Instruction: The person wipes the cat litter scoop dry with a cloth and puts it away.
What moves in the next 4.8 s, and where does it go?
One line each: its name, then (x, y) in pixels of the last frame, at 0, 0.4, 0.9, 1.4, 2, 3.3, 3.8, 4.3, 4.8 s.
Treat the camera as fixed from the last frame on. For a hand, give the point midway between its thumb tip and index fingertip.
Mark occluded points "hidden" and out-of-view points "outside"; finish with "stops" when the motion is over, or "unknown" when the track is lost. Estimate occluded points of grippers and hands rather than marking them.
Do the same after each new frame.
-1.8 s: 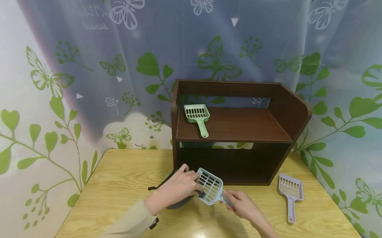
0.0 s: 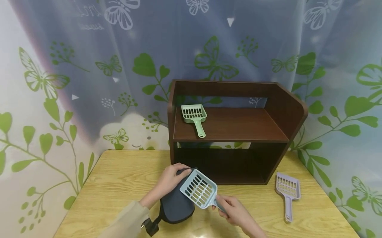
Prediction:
light blue litter scoop: (204, 193) (211, 187) (206, 196) (203, 204) (196, 209) (214, 191) (218, 184) (216, 182) (212, 183)
dark gray cloth: (177, 200) (174, 205) (172, 200) (171, 200) (172, 200) (176, 207) (184, 204) (195, 202) (197, 200)
left hand: (192, 168) (190, 172) (189, 169) (197, 177) (208, 185) (195, 175) (194, 171) (193, 169) (192, 168)
right hand: (214, 197) (219, 193) (217, 197) (213, 200) (210, 205) (224, 196) (226, 190) (222, 191) (216, 193)

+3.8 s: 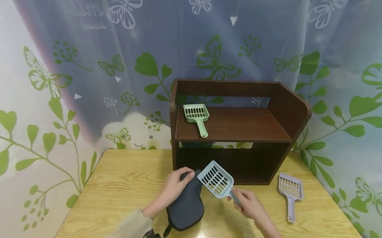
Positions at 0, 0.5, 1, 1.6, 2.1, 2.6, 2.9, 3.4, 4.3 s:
light blue litter scoop: (220, 184) (218, 182) (214, 183) (220, 174) (218, 175) (214, 181) (210, 185) (206, 193) (211, 187)
dark gray cloth: (186, 204) (197, 202) (199, 199) (206, 204) (206, 204) (200, 198) (194, 198) (186, 203) (187, 205)
left hand: (196, 171) (194, 169) (194, 168) (205, 174) (203, 172) (195, 165) (195, 163) (194, 166) (194, 170)
right hand: (228, 190) (224, 190) (218, 193) (220, 185) (218, 186) (215, 192) (216, 196) (215, 200) (222, 192)

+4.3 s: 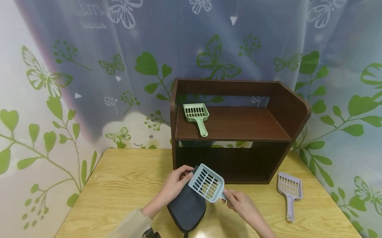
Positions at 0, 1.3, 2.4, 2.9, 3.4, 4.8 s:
light blue litter scoop: (211, 186) (243, 134) (231, 115) stops
dark gray cloth: (187, 204) (179, 208) (178, 206) (177, 206) (175, 206) (179, 200)
left hand: (194, 170) (194, 175) (191, 174) (191, 174) (190, 179) (193, 178)
right hand: (222, 191) (251, 146) (234, 117) (238, 118) (260, 135) (298, 199)

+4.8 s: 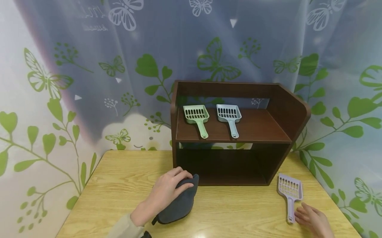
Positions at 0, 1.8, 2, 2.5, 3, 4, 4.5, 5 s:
purple litter scoop: (291, 194) (273, 202) (262, 198) (238, 187) (221, 189) (218, 194) (218, 193) (216, 191)
dark gray cloth: (179, 202) (180, 201) (179, 202) (179, 199) (177, 189) (188, 189) (187, 187) (185, 191)
left hand: (193, 180) (194, 180) (194, 180) (193, 177) (191, 167) (212, 183) (212, 182) (203, 175)
right hand: (298, 201) (274, 207) (263, 204) (245, 192) (231, 192) (223, 194) stops

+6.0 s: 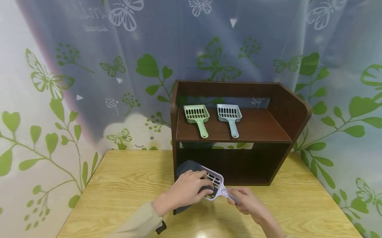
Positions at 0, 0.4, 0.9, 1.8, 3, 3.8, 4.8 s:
purple litter scoop: (218, 187) (218, 189) (222, 188) (223, 186) (209, 201) (203, 209) (214, 195)
dark gray cloth: (188, 182) (188, 181) (177, 199) (178, 200) (174, 202) (175, 202) (183, 203)
left hand: (212, 187) (206, 189) (198, 184) (199, 178) (198, 173) (207, 183) (195, 168)
right hand: (224, 191) (228, 193) (233, 193) (235, 192) (227, 202) (219, 205) (230, 199)

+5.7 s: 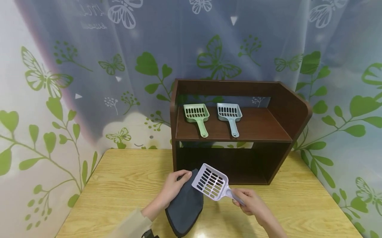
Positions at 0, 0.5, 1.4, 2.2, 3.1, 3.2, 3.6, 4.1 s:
purple litter scoop: (217, 186) (213, 180) (213, 173) (212, 177) (214, 180) (215, 181) (210, 194) (208, 205)
dark gray cloth: (185, 204) (193, 203) (207, 208) (201, 198) (194, 203) (193, 203) (185, 204) (178, 200)
left hand: (193, 171) (191, 171) (199, 178) (191, 171) (193, 171) (193, 171) (193, 170) (201, 176)
right hand: (231, 193) (226, 190) (223, 186) (222, 190) (226, 190) (227, 192) (228, 201) (225, 204)

